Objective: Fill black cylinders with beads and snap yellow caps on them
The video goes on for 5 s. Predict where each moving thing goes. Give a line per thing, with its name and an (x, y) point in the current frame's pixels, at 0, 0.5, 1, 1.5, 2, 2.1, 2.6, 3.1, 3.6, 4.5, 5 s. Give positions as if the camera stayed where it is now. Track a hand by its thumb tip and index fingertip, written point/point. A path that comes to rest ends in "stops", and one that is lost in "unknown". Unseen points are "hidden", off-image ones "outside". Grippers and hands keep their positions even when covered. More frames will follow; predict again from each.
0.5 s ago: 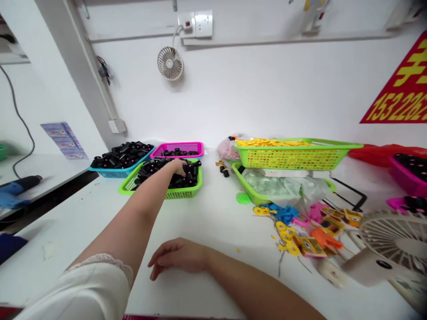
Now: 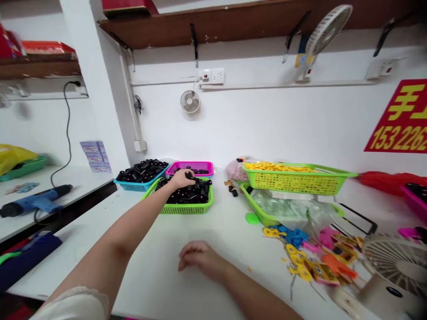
black cylinder with pink dot: hidden hidden (191, 224) (193, 228) (194, 232) (193, 231) (192, 230) (196, 238) stops
black cylinder with pink dot: hidden hidden (209, 228) (213, 229) (221, 233) (221, 238) stops
black cylinder with pink dot: hidden hidden (203, 221) (203, 221) (203, 221) (203, 221) (203, 221) (203, 221) (209, 224) (203, 237) (203, 237)
left hand: (197, 181)/(196, 177) (213, 260)/(214, 229) (200, 258)/(205, 228) (197, 242)/(200, 222) (196, 239)/(198, 230) (195, 237)/(198, 229) (195, 234)/(202, 226) (194, 249)/(202, 227) (178, 209)/(184, 210) unknown
right hand: (188, 251)/(185, 250) (216, 221)/(211, 218) (210, 237)/(210, 224) (216, 232)/(213, 231) (219, 239)/(213, 228) (219, 240)/(212, 230) (214, 246)/(202, 237) (216, 244)/(211, 229) (214, 222)/(202, 223) (217, 226)/(213, 223) (218, 226)/(214, 224)

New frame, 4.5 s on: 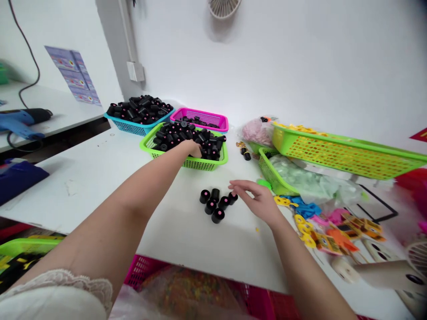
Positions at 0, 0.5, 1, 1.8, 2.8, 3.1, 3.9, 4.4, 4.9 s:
black cylinder with pink dot: hidden hidden (187, 188) (186, 184) (183, 177) (182, 175) (183, 183) (185, 179) (185, 178)
right hand: (238, 189)/(231, 184) (236, 188)/(230, 185) (217, 195)/(210, 195) (213, 185)/(204, 177) (197, 192)/(197, 184) (198, 191)/(195, 180) (195, 199)/(191, 196) (232, 188)/(222, 180) (236, 187)/(216, 197)

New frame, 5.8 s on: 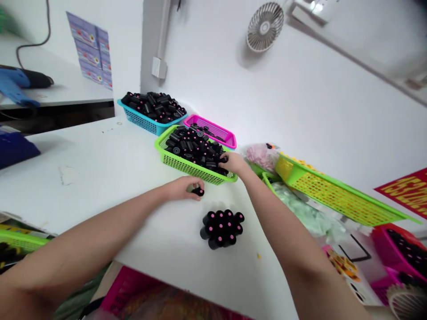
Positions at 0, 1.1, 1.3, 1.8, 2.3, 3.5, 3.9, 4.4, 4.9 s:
black cylinder with pink dot: (198, 191) (208, 209) (208, 209) (208, 209) (208, 209) (208, 209) hidden hidden hidden
black cylinder with pink dot: hidden hidden hidden hidden (202, 186) (210, 194) stops
black cylinder with pink dot: hidden hidden hidden hidden (219, 176) (224, 181) (232, 192) (234, 193) (227, 198)
left hand: (201, 199)/(204, 191) (201, 202)/(213, 194) (201, 201)/(213, 196) (205, 188)/(210, 184) (206, 194)/(208, 171) (208, 197)/(213, 187) (208, 193)/(214, 190) (208, 196)/(213, 191) (207, 197)/(212, 192)

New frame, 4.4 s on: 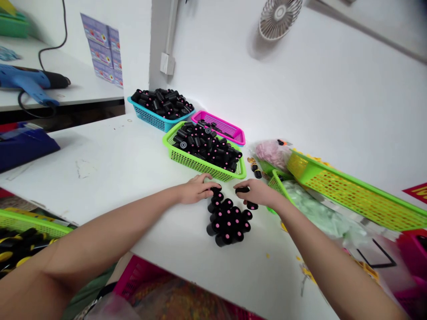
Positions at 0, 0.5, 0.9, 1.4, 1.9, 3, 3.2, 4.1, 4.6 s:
black cylinder with pink dot: (242, 189) (235, 195) (233, 196) (233, 196) (233, 196) (233, 196) (233, 196) (233, 196) hidden
black cylinder with pink dot: (252, 204) (252, 204) (259, 194) (249, 206) hidden hidden hidden hidden hidden
right hand: (239, 196)/(234, 190) (231, 196)/(239, 193) (238, 182)/(246, 191) (237, 192)/(241, 199) (237, 192)/(243, 200) (229, 163)/(229, 160) (224, 161)/(224, 158) (234, 160)/(236, 149) (223, 163)/(224, 155)

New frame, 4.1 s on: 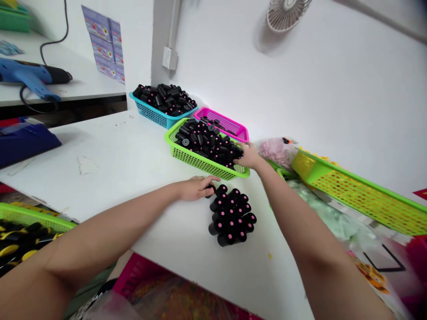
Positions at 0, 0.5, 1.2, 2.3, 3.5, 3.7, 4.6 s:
black cylinder with pink dot: hidden hidden hidden hidden (193, 197) (197, 202) (206, 208)
handful of black cylinders: hidden (231, 157) (250, 158) (248, 191) (233, 202) (232, 203) (238, 197)
left hand: (215, 190)/(220, 182) (216, 191)/(219, 186) (216, 190)/(220, 182) (209, 175)/(207, 164) (196, 213)/(199, 201) (192, 223)/(203, 194) (190, 188)/(197, 182)
right hand: (237, 158)/(239, 147) (226, 161)/(226, 153) (240, 153)/(243, 148) (238, 191)/(236, 181) (227, 197)/(222, 188) (225, 198)/(221, 189) (237, 185)/(239, 181)

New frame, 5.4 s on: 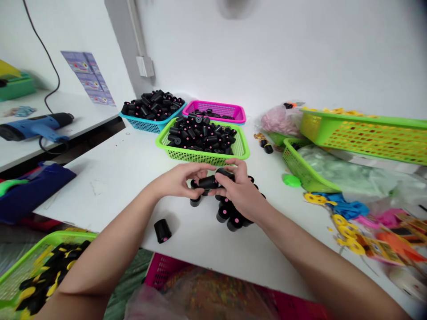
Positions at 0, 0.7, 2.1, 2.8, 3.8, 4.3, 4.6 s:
black cylinder with pink dot: (162, 231) (162, 231) (185, 213) (191, 212) stops
handful of black cylinders: (217, 180) (213, 198) hidden hidden hidden hidden hidden
handful of black cylinders: hidden hidden hidden hidden (251, 154) (252, 175) (254, 174)
pair of black cylinders: hidden hidden hidden hidden hidden (207, 168) (189, 161)
left hand: (201, 190)/(214, 172) (181, 199)/(186, 184) (188, 226)/(190, 211) (196, 221)/(197, 203) (189, 188)/(189, 177) (207, 174)/(208, 165) (189, 171)/(189, 150)
right hand: (217, 172)/(226, 165) (206, 204)/(205, 196) (206, 172)/(208, 174) (206, 152)/(209, 146) (252, 146)/(242, 138) (260, 168)/(233, 155) (260, 166)/(237, 155)

